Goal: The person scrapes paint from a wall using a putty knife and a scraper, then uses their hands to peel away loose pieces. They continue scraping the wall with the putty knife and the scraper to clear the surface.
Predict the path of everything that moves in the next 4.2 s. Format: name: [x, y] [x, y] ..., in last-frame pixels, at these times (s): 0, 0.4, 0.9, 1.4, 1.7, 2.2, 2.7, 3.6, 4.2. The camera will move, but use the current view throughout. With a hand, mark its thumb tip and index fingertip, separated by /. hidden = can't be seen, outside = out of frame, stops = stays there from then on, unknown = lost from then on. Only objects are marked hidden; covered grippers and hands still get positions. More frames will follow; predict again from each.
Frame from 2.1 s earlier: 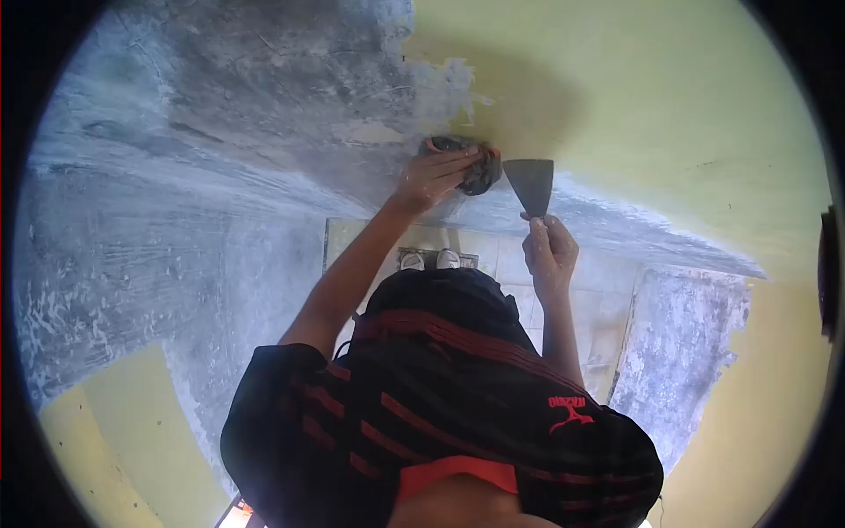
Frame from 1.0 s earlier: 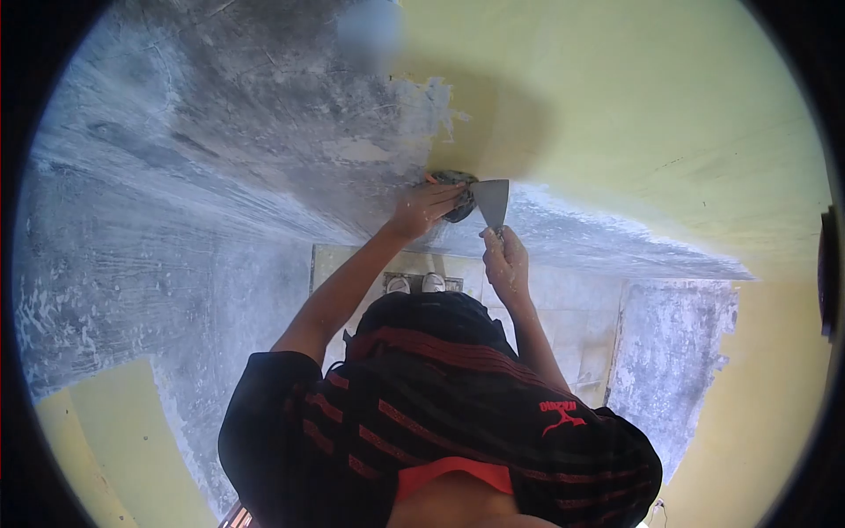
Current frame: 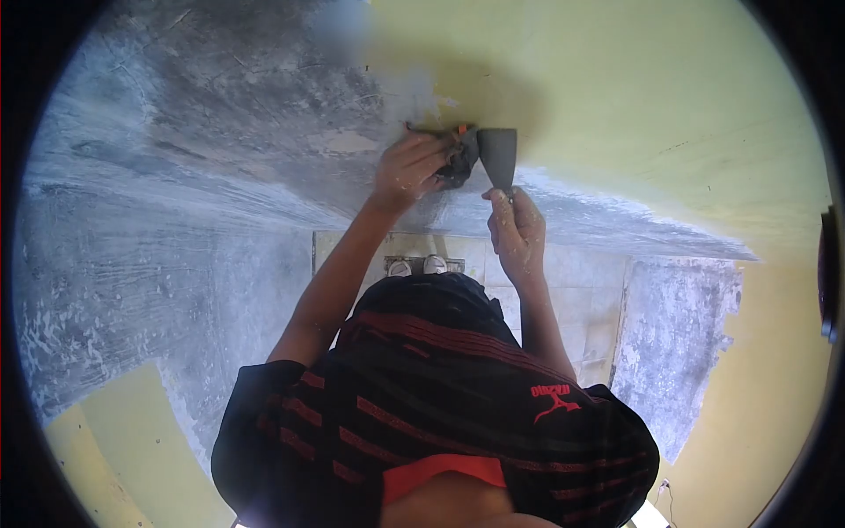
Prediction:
dark gray rag with orange trim: [454, 156] [419, 161] [361, 98] [233, 119] [162, 185] [98, 157] [121, 161] [145, 176] [145, 176]
metal putty knife: [499, 161] [498, 171] [501, 128] [448, 102] [235, 138] [174, 183] [199, 177] [417, 127] [435, 106]
left hand: [437, 169]/[444, 157] [411, 179]/[414, 158] [339, 109]/[319, 94] [234, 112]/[201, 94] [135, 189]/[116, 183] [96, 170]/[97, 171] [134, 172]/[122, 177] [426, 193]/[408, 135] [470, 191]/[423, 93]
right hand: [492, 196]/[489, 207] [488, 206]/[486, 216] [488, 171]/[475, 174] [422, 162]/[409, 162] [255, 185]/[262, 185] [198, 214]/[210, 218] [218, 202]/[227, 211] [431, 157]/[427, 172] [459, 131]/[475, 149]

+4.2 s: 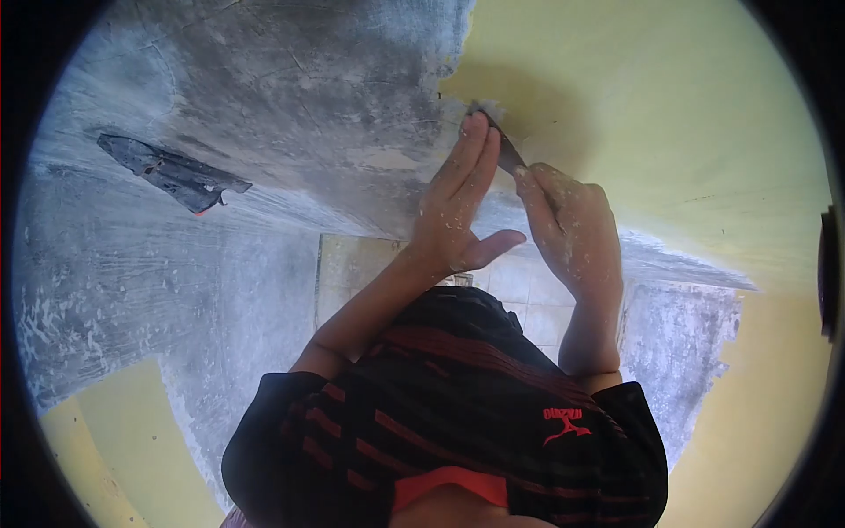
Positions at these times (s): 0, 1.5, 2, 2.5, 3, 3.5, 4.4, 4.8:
metal putty knife: [503, 147] [509, 159] [518, 154] [514, 152] [524, 152] [516, 148] [516, 143] [512, 142]
left hand: [529, 236]/[492, 131] [529, 239]/[495, 137] [540, 235]/[506, 136] [531, 222]/[499, 132] [540, 227]/[514, 142] [533, 219]/[502, 134] [535, 210]/[503, 127] [519, 191]/[497, 124]
right hand: [525, 176]/[534, 194] [526, 182]/[536, 200] [536, 178]/[543, 195] [535, 171]/[544, 185] [547, 174]/[546, 179] [538, 166]/[540, 176] [540, 156]/[543, 162] [531, 156]/[534, 160]

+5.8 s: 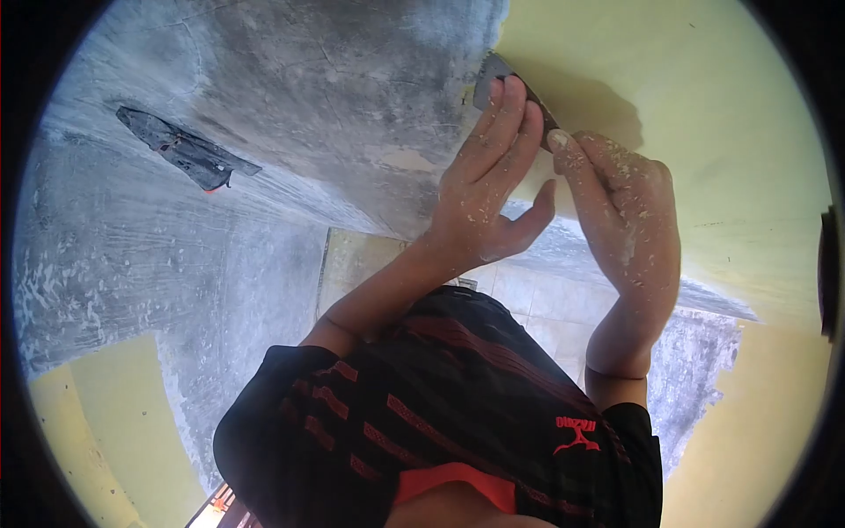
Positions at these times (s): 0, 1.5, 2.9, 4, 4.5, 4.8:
metal putty knife: [532, 106] [529, 98] [502, 146] [497, 148] [497, 159] [506, 196]
left hand: [541, 179]/[535, 104] [533, 176]/[529, 104] [460, 190]/[505, 155] [449, 161]/[496, 146] [465, 201]/[498, 173] [482, 240]/[507, 198]
right hand: [558, 141]/[567, 155] [544, 148]/[557, 168] [478, 188]/[451, 202] [478, 161]/[451, 186] [498, 194]/[471, 212] [510, 234]/[505, 220]

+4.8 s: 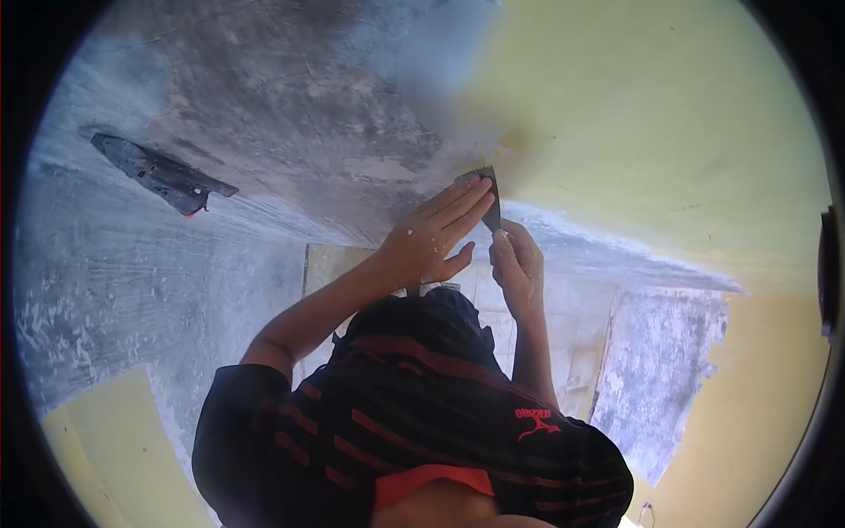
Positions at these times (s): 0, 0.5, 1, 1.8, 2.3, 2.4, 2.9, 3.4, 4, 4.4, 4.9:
metal putty knife: [488, 199] [491, 203] [472, 191] [475, 183] [474, 171] [473, 170] [472, 175] [479, 166] [482, 158] [480, 154] [466, 161]
left hand: [469, 244]/[491, 201] [451, 253]/[488, 205] [447, 223]/[489, 182] [444, 202]/[492, 173] [439, 196]/[492, 171] [439, 200]/[488, 177] [445, 200]/[486, 176] [454, 194]/[497, 168] [450, 182]/[501, 163] [442, 177]/[495, 158] [434, 181]/[486, 164]
right hand: [496, 235]/[489, 222] [490, 232]/[470, 242] [468, 208]/[450, 220] [467, 199]/[447, 213] [467, 201]/[444, 214] [468, 201]/[445, 215] [468, 204]/[446, 219] [475, 197]/[454, 212] [481, 189]/[460, 208] [475, 188]/[451, 207] [459, 193]/[439, 213]

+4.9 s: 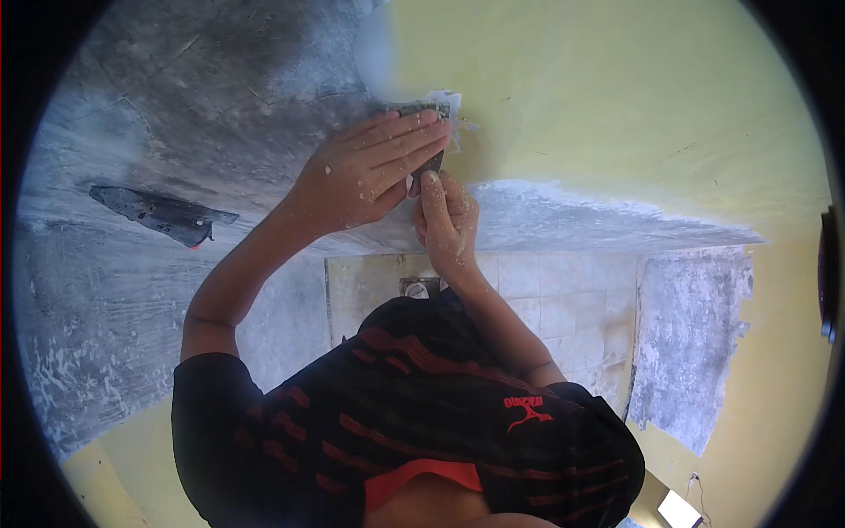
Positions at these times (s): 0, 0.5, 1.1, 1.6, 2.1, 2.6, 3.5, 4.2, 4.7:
metal putty knife: [426, 143] [417, 141] [417, 141] [433, 166] [410, 138] [409, 139] [404, 133] [455, 139] [454, 134]
left hand: [399, 169]/[443, 141] [394, 174]/[433, 144] [387, 172]/[429, 144] [414, 181]/[440, 160] [391, 174]/[423, 140] [383, 173]/[420, 139] [387, 176]/[420, 134] [436, 203]/[461, 136] [431, 209]/[447, 137]
right hand: [427, 176]/[412, 201] [416, 175]/[401, 201] [418, 173]/[406, 194] [446, 191]/[428, 216] [419, 172]/[404, 206] [419, 169]/[407, 211] [422, 166]/[418, 208] [459, 174]/[444, 207] [450, 173]/[429, 203]

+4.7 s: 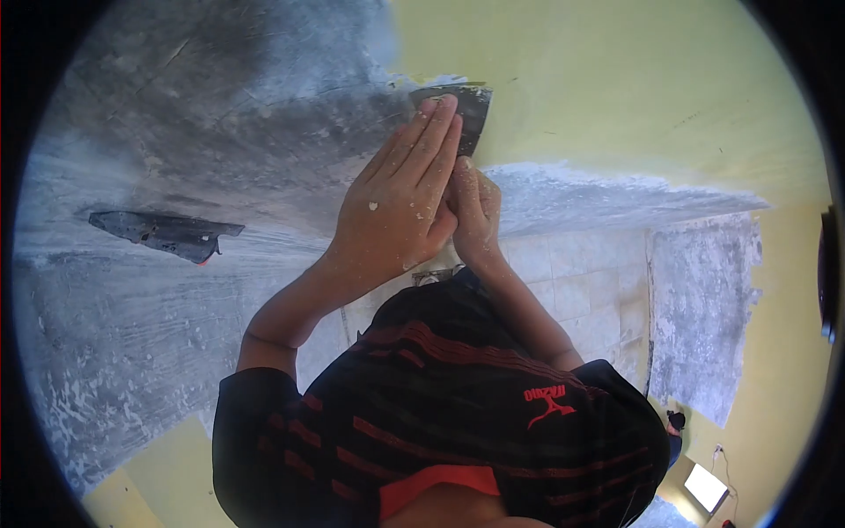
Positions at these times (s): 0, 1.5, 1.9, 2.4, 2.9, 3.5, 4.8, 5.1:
metal putty knife: [462, 119] [472, 115] [469, 112] [481, 116] [479, 148] [461, 142] [451, 88] [443, 129]
left hand: [447, 197]/[457, 122] [427, 173]/[464, 115] [431, 172]/[464, 114] [445, 190]/[476, 123] [462, 218]/[477, 150] [437, 203]/[457, 142] [438, 188]/[468, 120] [438, 222]/[471, 154]
right hand: [462, 160]/[442, 192] [479, 152]/[457, 196] [473, 152]/[451, 194] [487, 154]/[471, 193] [486, 177]/[475, 211] [466, 171]/[460, 210] [469, 128]/[460, 173] [459, 171]/[444, 198]

